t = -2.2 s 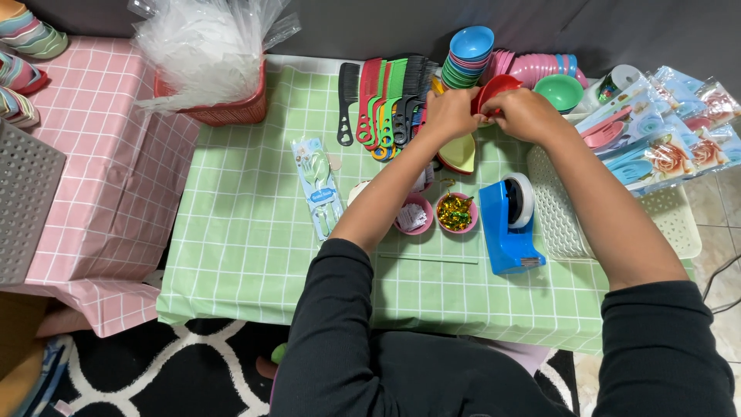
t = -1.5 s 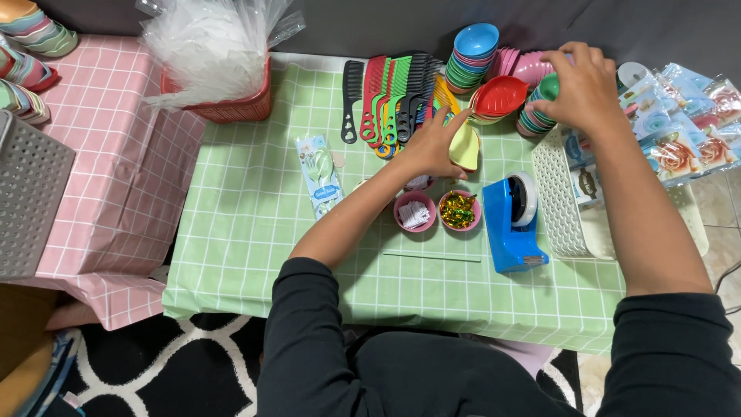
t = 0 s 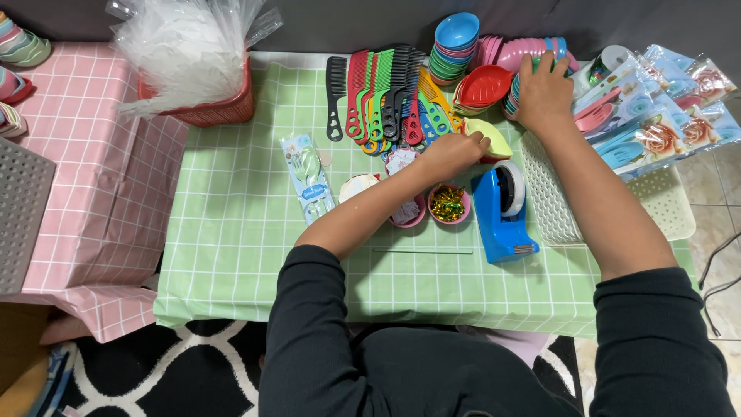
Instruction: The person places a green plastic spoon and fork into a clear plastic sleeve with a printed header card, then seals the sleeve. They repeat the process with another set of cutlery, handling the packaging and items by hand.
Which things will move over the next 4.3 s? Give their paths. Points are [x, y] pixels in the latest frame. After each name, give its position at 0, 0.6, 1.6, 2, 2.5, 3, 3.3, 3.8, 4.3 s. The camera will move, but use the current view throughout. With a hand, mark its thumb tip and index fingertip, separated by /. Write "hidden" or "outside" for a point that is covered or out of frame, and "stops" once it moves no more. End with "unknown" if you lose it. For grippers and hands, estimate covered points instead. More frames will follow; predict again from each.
stack of leaf dishes with yellow top: [487, 140] [504, 125] [496, 127] stops
bunch of colorful combs: [394, 101] [394, 101] [392, 104] [384, 99] [382, 96] [375, 91] [368, 88] [375, 96] [369, 92]
left hand: [467, 152]/[477, 148] [485, 142]/[491, 141] [374, 125]/[359, 103] [380, 122]/[375, 98] [379, 123]/[371, 93] [383, 121]/[365, 85] [387, 117]/[358, 78] [378, 114]/[348, 75] [377, 118]/[342, 77]
right hand: [508, 116]/[531, 55] [518, 110]/[533, 53] [453, 68]/[456, 37] [427, 117]/[420, 101] [412, 117]/[419, 94] [391, 115]/[395, 86] [398, 107]/[389, 87] [402, 117]/[412, 87] [391, 98]/[397, 79]

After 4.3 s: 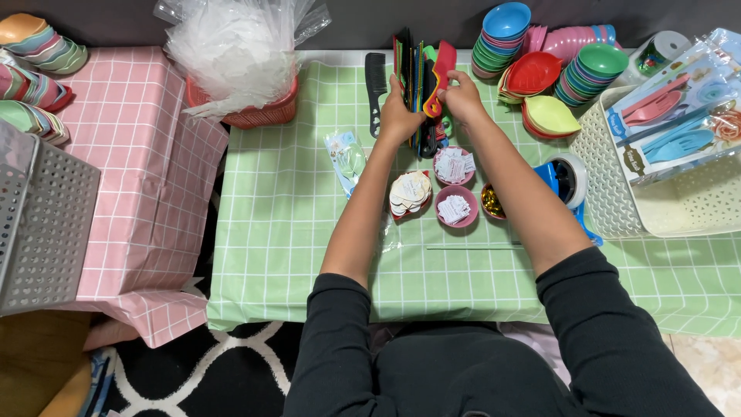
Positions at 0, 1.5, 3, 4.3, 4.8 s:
bunch of colorful combs: [423, 88] [438, 96] [436, 102] [429, 101] [429, 101]
black comb: [375, 91] [375, 73] [484, 95] stops
left hand: [427, 114]/[389, 73] [401, 98]/[397, 74] [424, 120]/[429, 98] [294, 107]/[282, 82] [296, 97]/[302, 89]
right hand: [441, 93]/[445, 73] [573, 157]/[579, 124] [622, 236]/[620, 223] [497, 264]/[487, 252] [498, 263]/[489, 254]

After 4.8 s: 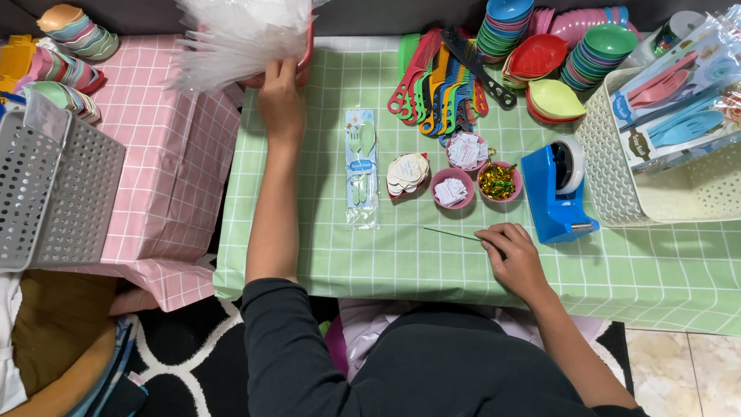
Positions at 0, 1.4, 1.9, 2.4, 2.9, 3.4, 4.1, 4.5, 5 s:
green cutlery pack in clear sleeve with printed card: [361, 167] [362, 170] [359, 156] [344, 143] [351, 136] [347, 118] [342, 109] [348, 120] [352, 124]
pale green chopsticks: [461, 234] [466, 237] [483, 199] [427, 99] [404, 46] [415, 39] [396, 54] [449, 25] [420, 43]
red basket of clear plastic sleeves: [251, 41] [292, 44] stops
left hand: [292, 75]/[297, 67] [379, 138]/[344, 126] [377, 140]/[353, 114] [359, 113]/[350, 109] [353, 128]/[354, 103] [344, 112]/[354, 94] [336, 105]/[358, 96] [345, 121]/[369, 117] [349, 128]/[375, 123]
right hand: [485, 243]/[477, 234] [487, 238]/[482, 236] [504, 219]/[505, 208] [431, 128]/[428, 103] [404, 25]/[395, 36] [409, 30]/[404, 27] [387, 44]/[383, 41] [444, 12]/outside [414, 24]/[421, 10]

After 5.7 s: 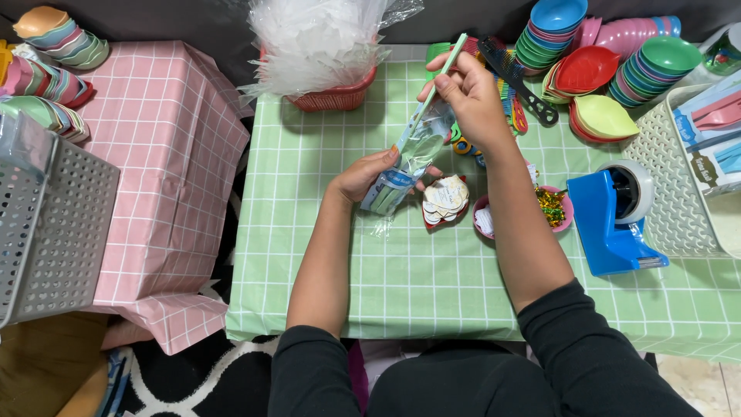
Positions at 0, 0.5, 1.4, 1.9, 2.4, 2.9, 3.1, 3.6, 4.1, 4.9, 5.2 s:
green cutlery pack in clear sleeve with printed card: [406, 159] [405, 156] [402, 150] [403, 151] [404, 154] [401, 151] [396, 149] [394, 147] [399, 147] [397, 154] [395, 159]
pale green chopsticks: [434, 89] [431, 92] [436, 87] [463, 67] [434, 85] [422, 102] [407, 121] [395, 138] [395, 143] [390, 155] [387, 162]
left hand: [398, 153]/[421, 153] [398, 149]/[422, 151] [395, 145]/[423, 144] [404, 165]/[424, 153] [404, 158]/[425, 155] [398, 149]/[424, 145] [396, 148]/[419, 146] [396, 146]/[412, 137] [407, 163]/[421, 145] [404, 161]/[422, 136] [401, 157]/[419, 135]
right hand: [436, 74]/[431, 71] [434, 77]/[438, 31] [444, 69]/[468, 24] [476, 51]/[515, 7] [441, 73]/[460, 22] [429, 80]/[438, 43] [422, 89]/[417, 64] [410, 97]/[404, 85] [419, 92]/[418, 71] [422, 98]/[419, 91] [413, 99]/[415, 100]

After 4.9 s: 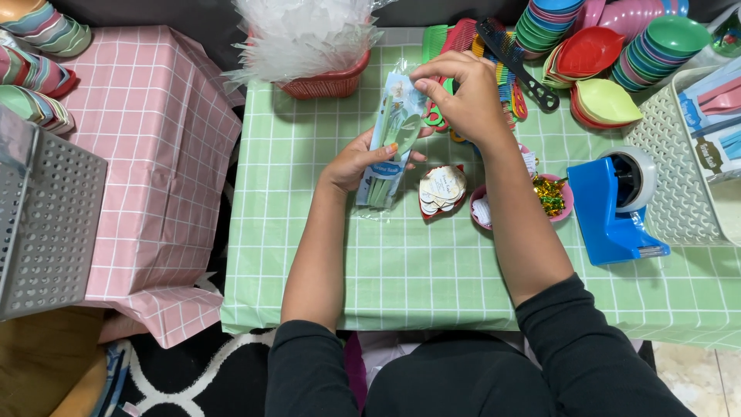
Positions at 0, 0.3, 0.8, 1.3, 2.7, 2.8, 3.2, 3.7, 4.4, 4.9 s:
green cutlery pack in clear sleeve with printed card: [390, 142] [388, 149] [387, 154] [389, 158] [391, 114] [382, 107] [380, 105] [394, 134] [407, 124] [403, 127]
pale green chopsticks: [383, 144] [380, 151] [378, 156] [378, 160] hidden hidden hidden hidden hidden hidden
left hand: [397, 150]/[416, 124] [394, 146]/[412, 122] [395, 144]/[411, 120] [398, 146]/[414, 118] [388, 123]/[379, 99] [383, 121]/[371, 93] [383, 124]/[373, 87] [379, 114]/[373, 88] [396, 124]/[386, 146] [391, 118]/[400, 108]
right hand: [416, 84]/[413, 76] [406, 85]/[408, 85] [406, 80]/[419, 86] [413, 75]/[428, 73] [413, 70]/[414, 77] [413, 68]/[426, 81] [373, 126]/[369, 89] [409, 88]/[400, 83] [429, 66]/[420, 70] [422, 74]/[412, 66]

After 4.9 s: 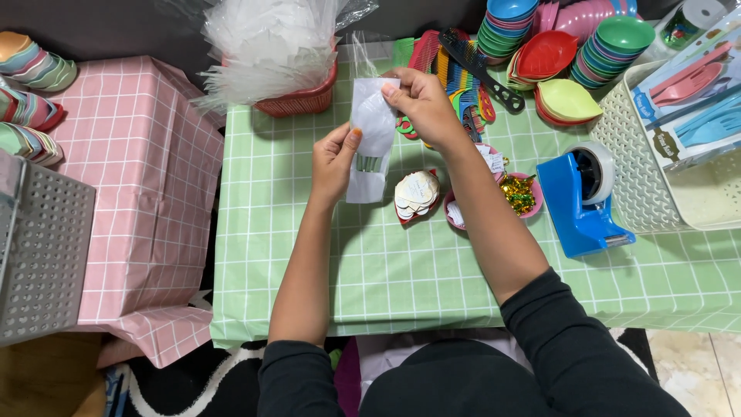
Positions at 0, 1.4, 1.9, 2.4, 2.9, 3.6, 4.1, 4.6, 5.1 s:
green cutlery pack in clear sleeve with printed card: [370, 139] [359, 167] [359, 166] [359, 167] [361, 167] [363, 169] [365, 163] [362, 118] [357, 160]
black comb: [480, 71] [480, 71] [480, 71] [480, 71] [480, 71] [480, 71] [480, 71] [480, 71] [463, 54]
left hand: [358, 131]/[367, 121] [330, 117]/[330, 112] [322, 122]/[325, 117] [333, 125]/[327, 117] [329, 131]/[327, 123] [333, 127]/[324, 132] [348, 127]/[347, 112] [360, 142]/[358, 106] [361, 155]/[378, 119]
right hand: [382, 88]/[373, 82] [357, 117]/[352, 107] [358, 112]/[355, 107] [354, 124]/[349, 109] [368, 121]/[349, 121] [385, 127]/[355, 133] [368, 124]/[358, 118] [369, 111]/[360, 104] [473, 82]/[473, 78]

